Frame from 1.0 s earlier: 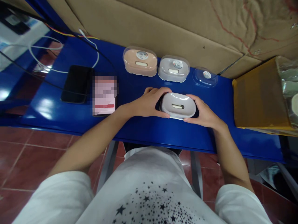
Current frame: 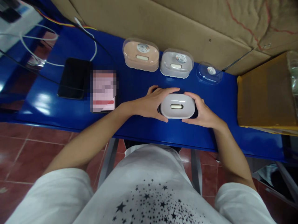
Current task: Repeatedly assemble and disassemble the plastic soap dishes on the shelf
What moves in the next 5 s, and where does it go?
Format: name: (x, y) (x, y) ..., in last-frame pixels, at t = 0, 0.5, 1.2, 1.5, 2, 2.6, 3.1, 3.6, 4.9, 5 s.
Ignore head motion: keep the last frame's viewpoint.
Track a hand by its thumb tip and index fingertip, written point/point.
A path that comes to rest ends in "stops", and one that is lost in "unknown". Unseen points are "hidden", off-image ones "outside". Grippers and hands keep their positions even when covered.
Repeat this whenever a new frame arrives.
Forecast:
grey slotted soap dish tray: (178, 106) (177, 107) (178, 106) (178, 107) (178, 106) (175, 101) (180, 94) (186, 93) stops
clear lid with sticker: (210, 73) (210, 73) (210, 73) (210, 73) (210, 73) (210, 73) (210, 73) (211, 76) (190, 89) (189, 89)
cream soap dish base: (176, 107) (176, 107) (176, 107) (176, 108) (176, 105) (175, 101) (180, 95) (185, 94) hidden hidden
left hand: (169, 124)/(180, 90) (168, 123)/(179, 95) (171, 122)/(182, 90) (170, 123)/(182, 92) (168, 118)/(182, 95) (165, 112)/(179, 94) (166, 106)/(176, 85) (172, 100)/(175, 90) (177, 100)/(177, 82) (178, 100)/(179, 81)
right hand: (182, 123)/(184, 93) (180, 124)/(182, 93) (181, 123)/(183, 94) (181, 123)/(182, 96) (181, 119)/(182, 96) (177, 115)/(178, 93) (182, 111)/(188, 86) (207, 90)/(212, 76) (193, 102)/(193, 86) (192, 103)/(193, 88)

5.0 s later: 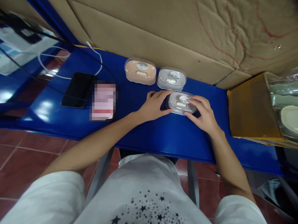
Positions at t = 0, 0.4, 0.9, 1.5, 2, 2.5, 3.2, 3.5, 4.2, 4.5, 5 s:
grey slotted soap dish tray: (181, 104) (182, 104) (184, 103) (198, 86) stops
peach slotted soap dish tray: (141, 72) (141, 72) (141, 72) (141, 72) (142, 78) (153, 124) (148, 120) (151, 121) (144, 106) (146, 102) (146, 102)
clear lid with sticker: (182, 101) (183, 102) (184, 101) (199, 84) stops
clear lid with sticker: (141, 68) (141, 68) (141, 68) (141, 68) (141, 73) (152, 111) (148, 90) (141, 69) stops
cream soap dish base: hidden hidden hidden hidden hidden (153, 125) (149, 121) (150, 123) (149, 125) (146, 126) (145, 130)
left hand: (172, 111)/(173, 93) (172, 110)/(176, 94) (172, 111)/(176, 93) (165, 101)/(169, 89) (146, 88)/(147, 70) (159, 120)/(161, 104) (152, 96)/(154, 90) (152, 133)/(158, 113) (145, 116)/(150, 100) (147, 113)/(152, 100) (146, 111)/(152, 101)
right hand: (185, 113)/(186, 100) (185, 116)/(189, 96) (186, 115)/(195, 92) (196, 96)/(211, 79) (187, 107)/(192, 90) (162, 137)/(165, 105) (162, 130)/(152, 120) (160, 133)/(159, 109) (163, 127)/(159, 112) (161, 136)/(156, 133) (160, 139)/(156, 140)

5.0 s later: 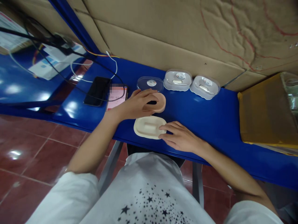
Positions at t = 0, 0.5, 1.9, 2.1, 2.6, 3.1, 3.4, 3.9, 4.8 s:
grey slotted soap dish tray: (177, 82) (177, 82) (177, 82) (177, 82) (180, 120) (179, 116) (183, 111) stops
peach slotted soap dish tray: (152, 102) (145, 85) stops
clear lid with sticker: (178, 78) (178, 78) (176, 87) stops
cream soap dish base: (149, 127) (139, 103) stops
cream soap dish base: hidden hidden (178, 119) (178, 119) (178, 119) (178, 115) (181, 110) stops
left hand: (152, 111)/(158, 102) (153, 131)/(157, 112) (171, 133)/(174, 128) (170, 131)/(176, 119) (171, 127)/(182, 111) (170, 124)/(178, 106) (177, 120)/(180, 93) (175, 125)/(181, 96) (172, 123)/(177, 103)
right hand: (164, 138)/(160, 138) (177, 112)/(171, 101) (174, 96)/(176, 84) (174, 97)/(175, 83) (179, 135)/(181, 105) (182, 132)/(186, 101) (186, 127)/(193, 100) (183, 131)/(189, 100) (183, 132)/(193, 96)

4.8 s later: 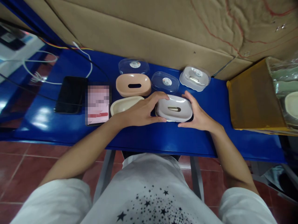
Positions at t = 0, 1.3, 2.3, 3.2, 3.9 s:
grey slotted soap dish tray: (195, 80) (195, 80) (195, 80) (195, 80) (194, 103)
grey slotted soap dish tray: (175, 109) (166, 102) (160, 102) stops
clear lid with sticker: (196, 76) (195, 76) (203, 82) (196, 85) (197, 86)
cream soap dish base: (174, 110) (163, 126) stops
cream soap dish base: hidden hidden (194, 91) (194, 91) (197, 106)
left hand: (166, 122)/(169, 99) (158, 112)/(164, 90) (160, 113)/(166, 92) (160, 112)/(166, 93) (164, 116)/(175, 100)
right hand: (178, 129)/(185, 90) (194, 96)/(204, 71) (202, 94)/(209, 75) (202, 94)/(202, 84) (192, 116)/(196, 93)

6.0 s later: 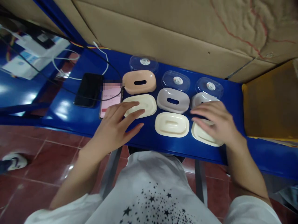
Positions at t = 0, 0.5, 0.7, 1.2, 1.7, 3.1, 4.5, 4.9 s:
peach slotted soap dish tray: (139, 82) (139, 82) (139, 82) (141, 91) (138, 106) (138, 107) (137, 107) (136, 102)
clear lid with sticker: (144, 64) (144, 64) (144, 64) (144, 64) (144, 64) (146, 72) (137, 105) (136, 99)
left hand: (139, 123)/(146, 112) (133, 130)/(138, 124) (136, 131)/(140, 125) (132, 128)/(131, 117) (133, 120)/(127, 107) (130, 121)/(124, 108) (135, 120)/(126, 103) (136, 113)/(132, 101)
right hand: (192, 121)/(186, 113) (170, 114)/(158, 106) (152, 97)/(139, 74) (146, 103)/(139, 82) (145, 117)/(139, 99) (146, 84)/(141, 62) (144, 121)/(131, 93) (181, 120)/(178, 100)

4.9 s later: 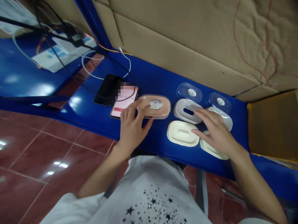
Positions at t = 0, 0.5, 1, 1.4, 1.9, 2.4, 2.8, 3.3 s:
grey slotted soap dish tray: (188, 111) (190, 111) (185, 129) (184, 130) stops
clear lid with sticker: (189, 93) (189, 93) (189, 93) (189, 93) (189, 93) (188, 93) (187, 126) (183, 127)
left hand: (152, 118)/(151, 107) (178, 142)/(178, 122) (177, 140)/(176, 115) (176, 140)/(178, 120) (177, 140)/(178, 119) (175, 139)/(177, 117) (176, 138)/(173, 116) (175, 138)/(175, 116)
right hand: (193, 130)/(193, 111) (192, 122)/(195, 104) (188, 142)/(188, 122) (188, 142)/(188, 124) (190, 141)/(188, 118) (188, 103)/(191, 83) (193, 140)/(196, 117) (186, 142)/(186, 118)

